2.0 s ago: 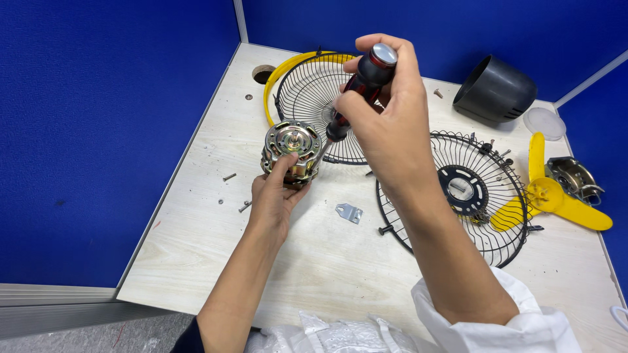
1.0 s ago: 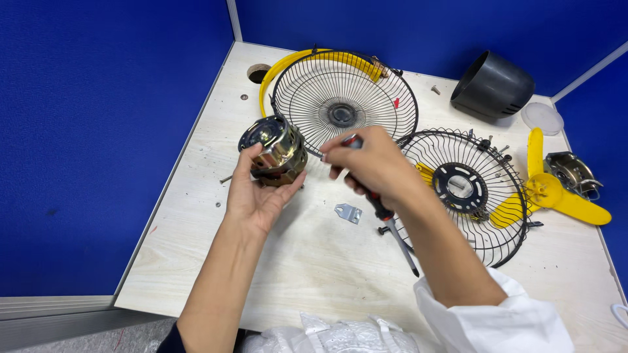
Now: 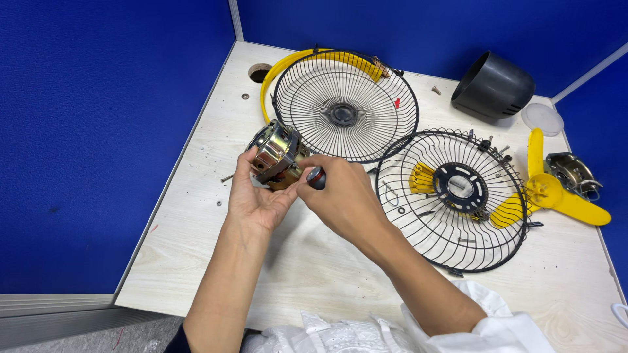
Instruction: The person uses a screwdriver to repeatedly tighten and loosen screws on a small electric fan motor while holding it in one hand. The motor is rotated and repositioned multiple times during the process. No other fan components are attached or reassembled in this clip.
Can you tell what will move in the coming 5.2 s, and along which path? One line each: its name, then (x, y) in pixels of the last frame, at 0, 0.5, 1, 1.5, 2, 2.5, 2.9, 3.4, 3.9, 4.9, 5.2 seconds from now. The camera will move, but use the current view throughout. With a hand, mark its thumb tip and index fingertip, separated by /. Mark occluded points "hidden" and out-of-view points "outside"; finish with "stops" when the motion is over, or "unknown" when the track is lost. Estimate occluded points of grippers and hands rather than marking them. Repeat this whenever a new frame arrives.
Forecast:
metal fan motor: (278, 155) (275, 154) (275, 135) (276, 131) (276, 134) (278, 135) (278, 134) (275, 133) (276, 135) (305, 155) (316, 154)
black and red screwdriver: (317, 179) (309, 185) (305, 192) (301, 195) (310, 184) (304, 194) (302, 196) (306, 189) (310, 185) (354, 209) (358, 209)
left hand: (254, 148)/(275, 158) (253, 147)/(267, 150) (255, 136)/(283, 142) (254, 132)/(284, 142) (254, 133)/(287, 142) (255, 135)/(290, 144) (255, 135)/(289, 143) (253, 135)/(284, 146) (251, 134)/(286, 147) (281, 153)/(303, 179) (221, 192)/(227, 174)
right hand: (302, 189)/(305, 161) (294, 195)/(301, 157) (292, 202)/(306, 153) (283, 200)/(294, 163) (291, 191)/(300, 151) (287, 201)/(304, 157) (289, 203)/(303, 160) (290, 198)/(296, 167) (293, 192)/(299, 164) (315, 135)/(319, 161) (331, 135)/(337, 159)

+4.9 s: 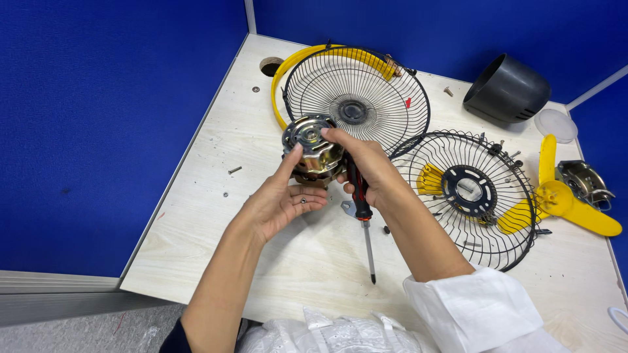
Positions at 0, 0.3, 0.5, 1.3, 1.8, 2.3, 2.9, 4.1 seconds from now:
metal fan motor: (314, 150) (326, 149) (320, 152) (323, 146) (315, 142) (315, 144) (315, 146) (299, 139)
black and red screwdriver: (361, 206) (365, 207) (362, 208) (361, 205) (364, 206) (365, 206) (365, 207) (380, 133)
small metal nut: (303, 201) hidden hidden hidden (220, 186) stops
left hand: (290, 146)/(309, 174) (227, 183)/(234, 166) (217, 194)/(211, 160) (269, 142)/(257, 156) (296, 128)/(308, 153) (299, 132)/(311, 158) (298, 134)/(311, 156) (283, 133)/(298, 142)
right hand: (325, 130)/(328, 156) (342, 131)/(346, 155) (335, 136)/(338, 160) (339, 127)/(343, 153) (334, 124)/(334, 152) (333, 127)/(334, 155) (332, 129)/(330, 157) (350, 133)/(353, 137)

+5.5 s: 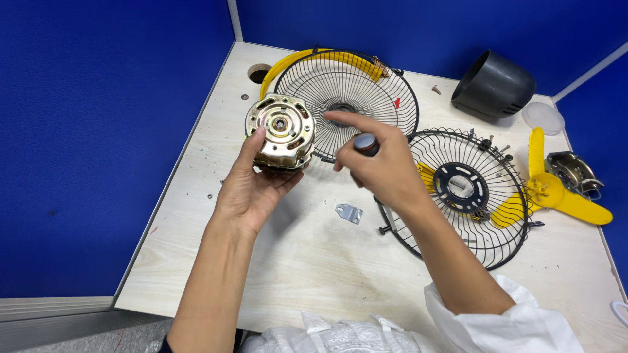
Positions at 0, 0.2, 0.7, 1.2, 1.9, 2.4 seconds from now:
metal fan motor: (281, 133) (285, 138) (278, 142) (280, 150) (263, 154) (239, 149)
black and red screwdriver: (367, 147) (349, 167) (366, 159) (376, 213) (342, 175) (373, 229)
left hand: (264, 135)/(271, 141) (267, 138)/(275, 143) (256, 140)/(278, 151) (243, 144)/(290, 157) (224, 162)/(275, 166) (204, 148)/(247, 150)
right hand: (345, 156)/(330, 119) (329, 176)/(314, 121) (339, 162)/(333, 145) (332, 167)/(332, 152) (314, 181)/(318, 185) (326, 186)/(326, 187)

